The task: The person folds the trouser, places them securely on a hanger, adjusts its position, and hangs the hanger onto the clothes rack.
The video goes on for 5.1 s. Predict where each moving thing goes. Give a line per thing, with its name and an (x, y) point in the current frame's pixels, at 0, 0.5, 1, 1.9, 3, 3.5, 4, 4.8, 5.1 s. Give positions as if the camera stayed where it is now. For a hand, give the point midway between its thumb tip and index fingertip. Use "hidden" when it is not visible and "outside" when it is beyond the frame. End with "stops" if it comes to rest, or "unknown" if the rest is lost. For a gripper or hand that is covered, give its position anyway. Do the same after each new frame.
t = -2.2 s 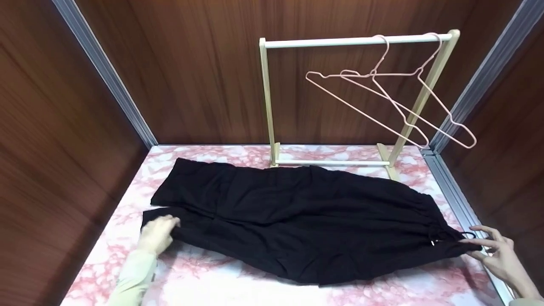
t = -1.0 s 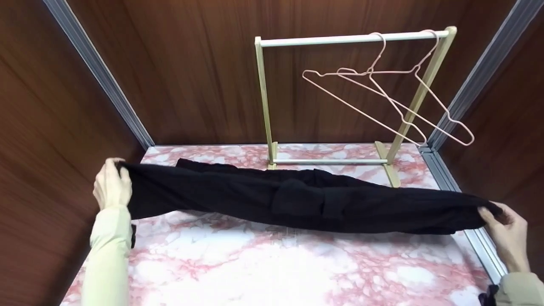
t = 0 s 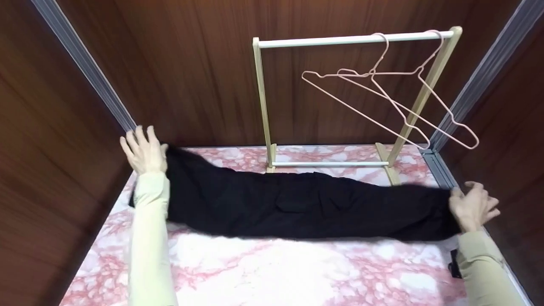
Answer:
black trousers: (306, 207) (303, 207) (299, 213) (292, 230) (303, 224) (298, 228) stops
left hand: (164, 134) (263, 188) (266, 206) (310, 196) (318, 192) (322, 188) (322, 198) (256, 211) (248, 199)
right hand: (464, 184) (387, 205) (378, 216) (439, 224) (449, 224) (446, 224) unknown

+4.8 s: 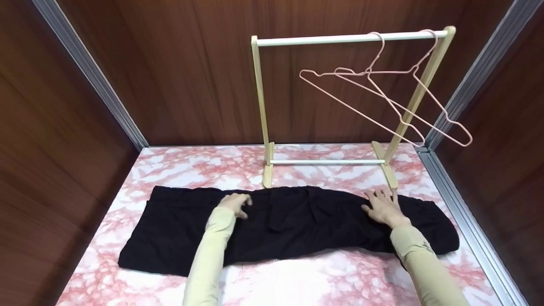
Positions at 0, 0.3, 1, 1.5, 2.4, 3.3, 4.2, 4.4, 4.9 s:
left hand: (254, 208) (246, 196) (236, 179) (242, 196) (186, 203) (165, 209) (193, 182) (251, 190) (284, 194)
right hand: (368, 198) (374, 198) (385, 196) (367, 203) (365, 209) (365, 209) (365, 208) (370, 205) (384, 201)

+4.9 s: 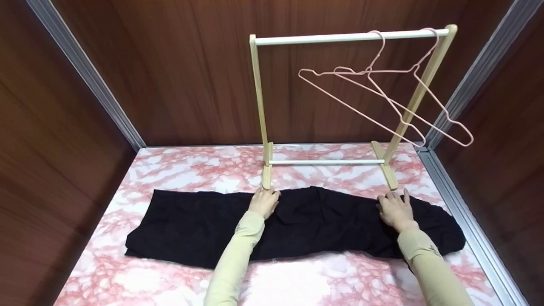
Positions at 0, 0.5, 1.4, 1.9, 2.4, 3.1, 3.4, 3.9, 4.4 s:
left hand: (283, 195) (281, 176) (319, 229) (305, 229) (297, 223) (291, 225) (286, 211) (303, 228) (336, 247)
right hand: (384, 201) (391, 195) (461, 227) (463, 229) (470, 230) (480, 214) (474, 224) (391, 229) (359, 257)

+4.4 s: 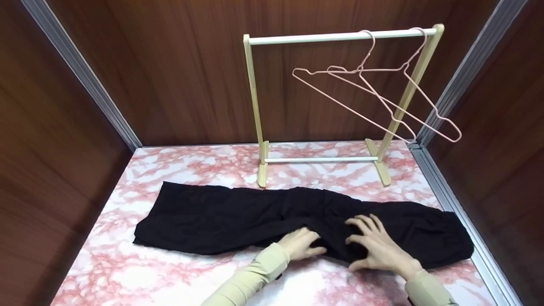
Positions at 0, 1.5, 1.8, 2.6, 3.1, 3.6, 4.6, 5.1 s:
black trousers: (299, 214) (294, 222) (291, 221) (295, 224) (295, 221) (296, 222) (296, 224) (289, 224)
left hand: (330, 242) (326, 249) (320, 250) (327, 269) (309, 253) (288, 238) (227, 197) (216, 206)
right hand: (353, 251) (362, 217) (347, 195) (350, 186) (335, 186) (328, 179) (401, 206) (441, 222)

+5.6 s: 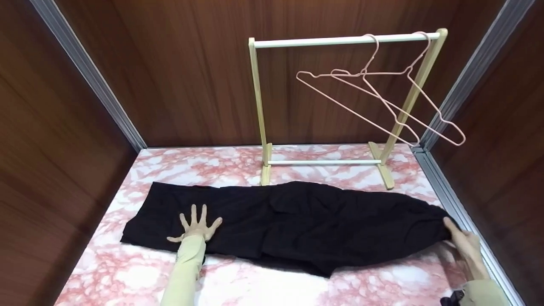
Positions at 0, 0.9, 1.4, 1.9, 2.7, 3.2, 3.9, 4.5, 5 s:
left hand: (217, 209) (225, 201) (259, 199) (259, 208) (259, 208) (262, 216) (263, 220) (330, 248) (331, 262)

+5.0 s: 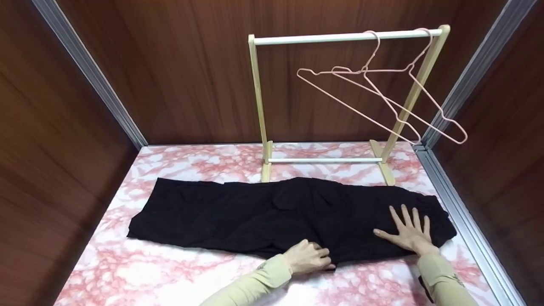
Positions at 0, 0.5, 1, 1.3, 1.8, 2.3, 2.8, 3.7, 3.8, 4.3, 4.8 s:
left hand: (331, 260) (320, 259) (315, 247) (313, 243) (324, 238) (336, 251) (333, 261) (267, 239) (266, 237) (254, 231) (215, 222)
right hand: (387, 216) (387, 216) (368, 245) (371, 233) (364, 233) (370, 242) (378, 245) (374, 232) stops

